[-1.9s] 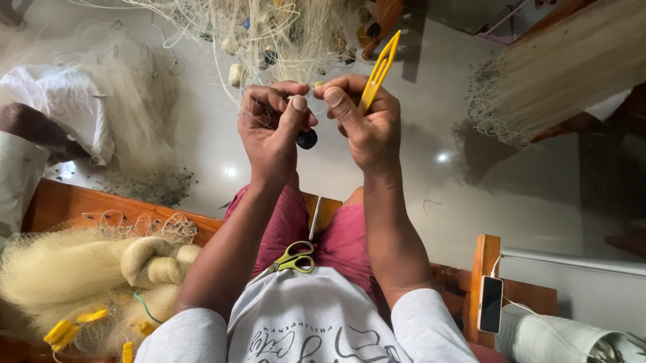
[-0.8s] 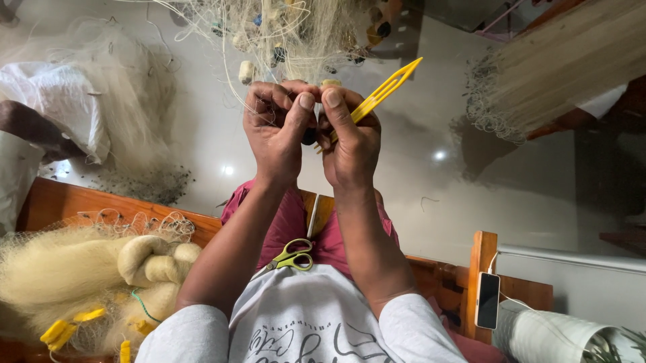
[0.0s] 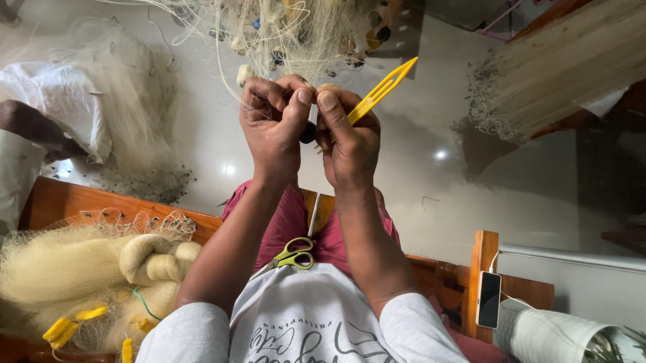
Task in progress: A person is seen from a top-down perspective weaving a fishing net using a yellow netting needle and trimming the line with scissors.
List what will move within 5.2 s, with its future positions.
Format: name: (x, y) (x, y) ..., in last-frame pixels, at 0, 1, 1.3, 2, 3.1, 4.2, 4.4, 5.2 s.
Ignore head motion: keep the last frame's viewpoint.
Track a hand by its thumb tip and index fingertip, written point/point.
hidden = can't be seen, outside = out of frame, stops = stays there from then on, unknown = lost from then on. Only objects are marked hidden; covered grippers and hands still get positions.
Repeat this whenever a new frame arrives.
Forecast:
yellow netting needle: (367, 104) (326, 79) (296, 93) (333, 128) (463, 176) (346, 176) (361, 201) (325, 71)
fishing net line with round black weight: (308, 132) (317, 127) (318, 123) (322, 114) (301, 123) (290, 127) (284, 126) (290, 118)
left hand: (305, 89)/(280, 107) (317, 91)/(284, 102) (319, 102)/(301, 88) (312, 81)/(285, 88) (305, 88)/(275, 96) (284, 77)/(264, 88) (271, 83)/(255, 90) (251, 55)/(244, 81)
right hand: (323, 99)/(320, 95) (341, 103)/(344, 66) (316, 91)/(357, 44) (339, 134)/(325, 131) (449, 177)/(438, 131) (331, 175)/(333, 191) (340, 203)/(332, 196) (335, 70)/(335, 54)

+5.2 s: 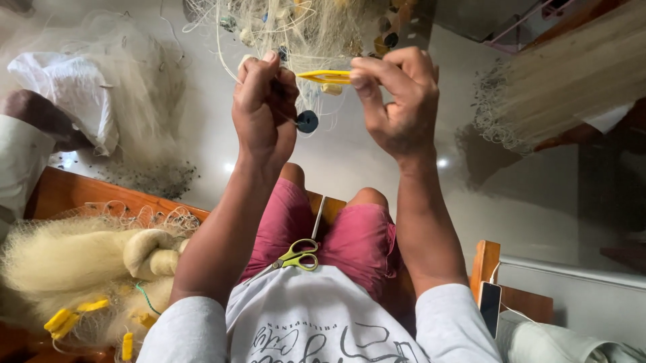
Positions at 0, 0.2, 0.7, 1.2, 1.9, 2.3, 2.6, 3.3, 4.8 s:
yellow netting needle: (345, 77) (338, 76) (318, 70) (402, 170) (397, 254) (376, 95) (341, 79) (580, 151) (358, 106)
fishing net line with round black weight: (307, 121) (310, 127) (317, 125) (304, 117) (302, 122) (307, 126) (313, 133) (308, 123) (310, 155)
left hand: (273, 58)/(265, 83) (275, 63)/(265, 89) (303, 74)/(287, 98) (286, 63)/(275, 81) (309, 90)/(283, 90) (269, 63)/(261, 80) (274, 66)/(271, 77) (285, 67)/(285, 81) (285, 105)/(293, 104)
right hand: (356, 77)/(356, 60) (348, 71)/(348, 69) (308, 79)/(311, 52) (393, 186)/(388, 181) (361, 239)/(353, 234) (394, 93)/(382, 67) (352, 76)/(349, 67) (528, 163)/(499, 155) (359, 92)/(380, 82)

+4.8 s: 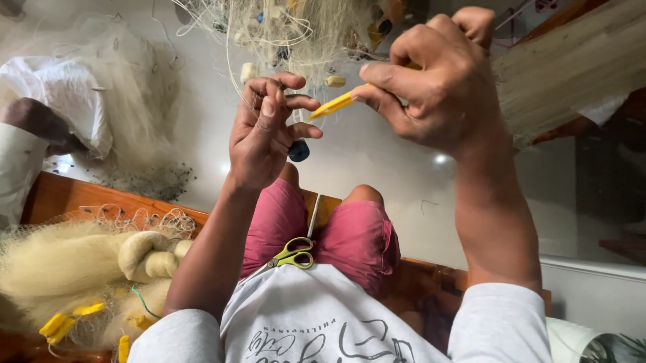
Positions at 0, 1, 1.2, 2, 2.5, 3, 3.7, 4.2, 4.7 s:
yellow netting needle: (345, 101) (536, 175) (577, 203) (356, 87) (373, 57) (356, 126) hidden hidden hidden
fishing net line with round black weight: (299, 151) (288, 135) (283, 114) (296, 145) (307, 147) (290, 143) (310, 150) (316, 154) (311, 149)
left hand: (272, 102)/(281, 100) (287, 103)/(278, 91) (300, 104)/(278, 93) (274, 78)/(271, 95) (288, 91)/(283, 92) (272, 103)/(266, 94) (295, 111)/(291, 100) (303, 112)/(302, 94) (297, 107)/(300, 101)
right hand: (345, 87)/(366, 76) (582, 217)/(619, 203) outside/(637, 229) (352, 87)/(343, 75) (367, 82)/(358, 59) (353, 145)/(355, 134) unknown

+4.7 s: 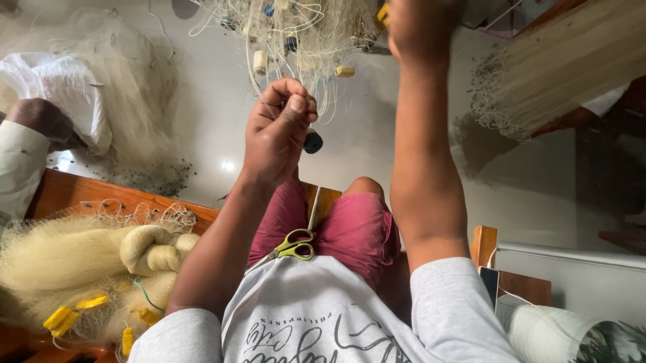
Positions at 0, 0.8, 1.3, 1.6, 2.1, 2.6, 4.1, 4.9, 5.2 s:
yellow netting needle: hidden (345, 91) (331, 97) (303, 138) (355, 171) (525, 177) (410, 97) (349, 59) (540, 143)
fishing net line with round black weight: (313, 142) (310, 132) (319, 148) (319, 158) (307, 151) (305, 129) (302, 145) (320, 140) (296, 129)
left hand: (299, 100)/(301, 93) (254, 85)/(275, 102) (246, 78)/(286, 112) (238, 99)/(306, 119) (307, 119)/(295, 113) (316, 96)/(291, 95) (288, 102)/(278, 105) (325, 109)/(302, 113) (298, 94)/(279, 103)

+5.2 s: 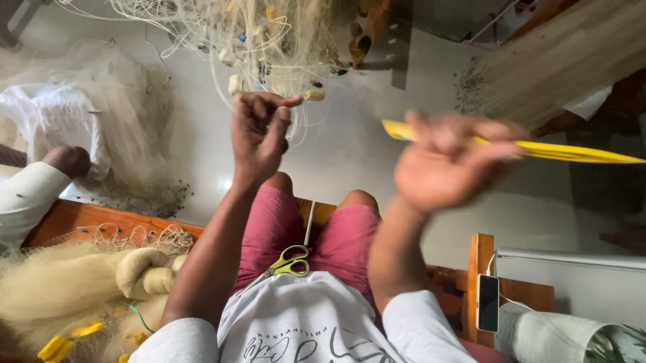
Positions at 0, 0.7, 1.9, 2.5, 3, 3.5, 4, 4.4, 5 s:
yellow netting needle: (510, 147) (330, 202) (463, 150) (305, 217) (302, 232) (333, 237) (394, 96) (342, 67) (325, 68)
fishing net line with round black weight: (283, 144) (281, 149) (285, 152) (285, 157) (285, 162) (279, 154) (284, 122) (289, 116) (306, 115)
left hand: (284, 110)/(265, 120) (279, 110)/(259, 121) (280, 110)/(268, 124) (277, 124)/(268, 137) (281, 129)/(266, 146) (278, 115)/(250, 125) (267, 73)/(243, 101) (270, 62)/(252, 90) (314, 79)/(290, 107)
right hand: (493, 152)/(487, 132) (348, 208)/(345, 223) (439, 176)/(415, 156) (297, 216)/(289, 206) (290, 230)/(279, 221) (305, 227)/(293, 218) (404, 132)/(389, 105) (350, 63)/(345, 50) (324, 85)/(324, 54)

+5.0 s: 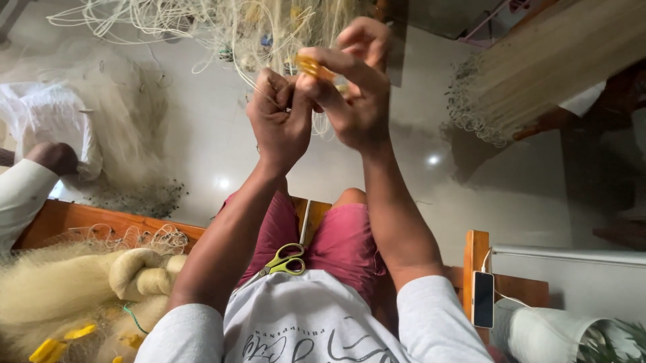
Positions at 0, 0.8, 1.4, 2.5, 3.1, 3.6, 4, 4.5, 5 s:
yellow netting needle: (315, 69) (343, 210) (306, 229) (450, 126) (357, 203) (348, 245) (287, 153) (253, 125) (242, 121)
fishing net line with round black weight: (298, 116) (284, 131) (273, 129) (288, 129) (288, 135) (284, 133) (289, 156) (285, 136) (275, 130)
left hand: (305, 79)/(281, 108) (300, 103)/(259, 114) (291, 106)/(262, 113) (298, 87)/(278, 111) (286, 99)/(268, 120) (302, 107)/(270, 131) (313, 182)/(287, 134) (248, 88)/(252, 96) (237, 86)/(238, 93)
right hand: (314, 86)/(314, 55) (332, 216)/(327, 205) (322, 244)/(307, 195) (413, 133)/(383, 120) (343, 208)/(337, 198) (318, 230)/(308, 225) (301, 183)/(294, 162) (307, 230)/(305, 236) (298, 263)/(283, 243)

